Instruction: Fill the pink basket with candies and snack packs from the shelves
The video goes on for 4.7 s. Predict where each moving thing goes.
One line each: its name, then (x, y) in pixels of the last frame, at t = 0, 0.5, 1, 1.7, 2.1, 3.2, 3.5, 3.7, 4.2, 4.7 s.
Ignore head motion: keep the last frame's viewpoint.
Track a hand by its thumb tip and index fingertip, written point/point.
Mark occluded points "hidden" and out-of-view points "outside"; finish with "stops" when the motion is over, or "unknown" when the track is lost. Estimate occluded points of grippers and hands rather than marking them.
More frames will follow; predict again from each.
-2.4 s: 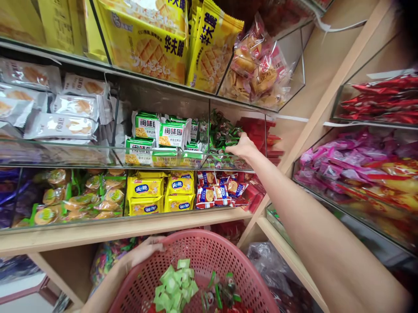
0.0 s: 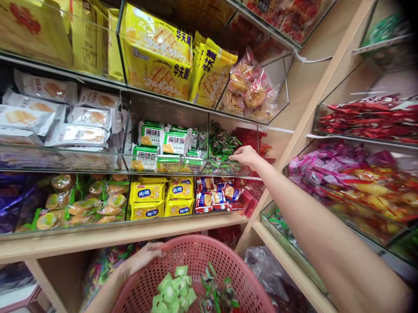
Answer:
pink plastic basket: (194, 284) (193, 273) (191, 280) outside outside (193, 278) (192, 273) (193, 275) (192, 293) outside
green-edged candy packet: hidden hidden hidden (249, 151) (216, 270) hidden hidden hidden hidden hidden
green-edged candy packet: hidden hidden hidden hidden hidden hidden hidden hidden (245, 148) (221, 270)

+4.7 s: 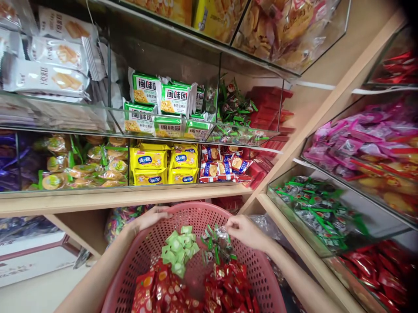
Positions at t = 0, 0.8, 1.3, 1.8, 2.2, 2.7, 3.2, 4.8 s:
pink plastic basket: (194, 265) (194, 263) (192, 248) (193, 245) (192, 245) (193, 265) (194, 268) (193, 249)
green-edged candy packet: hidden hidden hidden hidden hidden (277, 112) (213, 230) hidden
right hand: (229, 224)/(231, 231) (230, 229)/(231, 239) (241, 173)/(244, 184) (251, 130)/(260, 120) (240, 126)/(249, 121) (274, 122)/(286, 105) (221, 232)/(215, 227) unknown

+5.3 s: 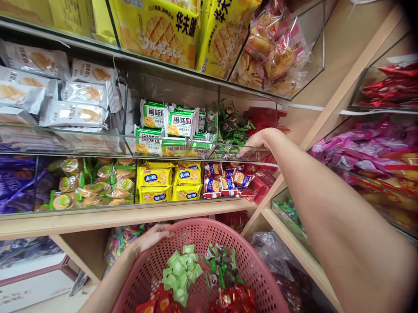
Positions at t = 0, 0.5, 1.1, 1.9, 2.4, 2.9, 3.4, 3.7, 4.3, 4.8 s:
pink plastic basket: (200, 275) (200, 274) (199, 268) (199, 283) (199, 290) stops
green-edged candy packet: hidden hidden hidden (272, 132) (244, 262) (234, 261) hidden hidden hidden hidden
right hand: (235, 153)/(245, 153) (235, 155)/(242, 155) (240, 147)/(244, 149) (274, 131)/(266, 129) (247, 272)/(236, 248) (234, 271)/(226, 248) (216, 298)/(211, 275) (218, 302)/(213, 277) (234, 254)/(230, 239) (234, 256)/(229, 240)

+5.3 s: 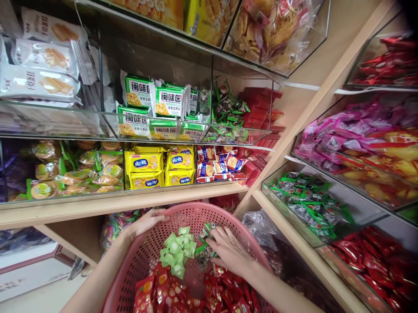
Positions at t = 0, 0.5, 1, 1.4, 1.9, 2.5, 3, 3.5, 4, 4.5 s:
pink plastic basket: (193, 266) (194, 252) (193, 246) (193, 245) (193, 246) (194, 250) (193, 258) (194, 259) (194, 260) (194, 265)
green-edged candy packet: hidden hidden hidden hidden hidden hidden hidden (240, 120) (267, 111) (209, 232)
right hand: (213, 260)/(208, 242) (224, 185)/(219, 178) (225, 129)/(240, 117) (225, 134)/(239, 124) unknown

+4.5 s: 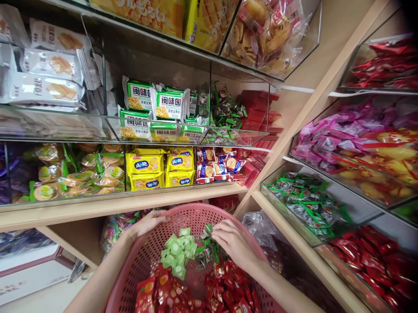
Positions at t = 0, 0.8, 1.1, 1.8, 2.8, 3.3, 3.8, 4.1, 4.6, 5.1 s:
pink plastic basket: (194, 266) (194, 267) (193, 267) (192, 260) (194, 242) (194, 246) (195, 254) (194, 263) stops
bunch of green candy packets: hidden hidden hidden hidden hidden hidden (243, 107) (266, 146) (223, 232) (215, 237)
right hand: (215, 236)/(210, 240) (215, 245)/(205, 237) (228, 243)/(209, 232) (222, 248)/(213, 251) unknown

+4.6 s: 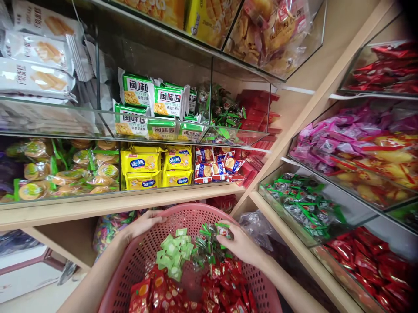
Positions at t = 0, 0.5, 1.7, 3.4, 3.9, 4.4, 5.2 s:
pink plastic basket: (190, 266) (190, 267) (189, 266) (190, 250) (191, 250) (191, 249) (190, 247)
bunch of green candy packets: (221, 233) (212, 238) hidden hidden hidden hidden hidden
right hand: (220, 236)/(217, 224) (213, 242)/(211, 234) (238, 246)/(233, 237) (215, 138)/(224, 137) (215, 138)/(225, 135) (217, 137)/(225, 137) (223, 135)/(228, 134)

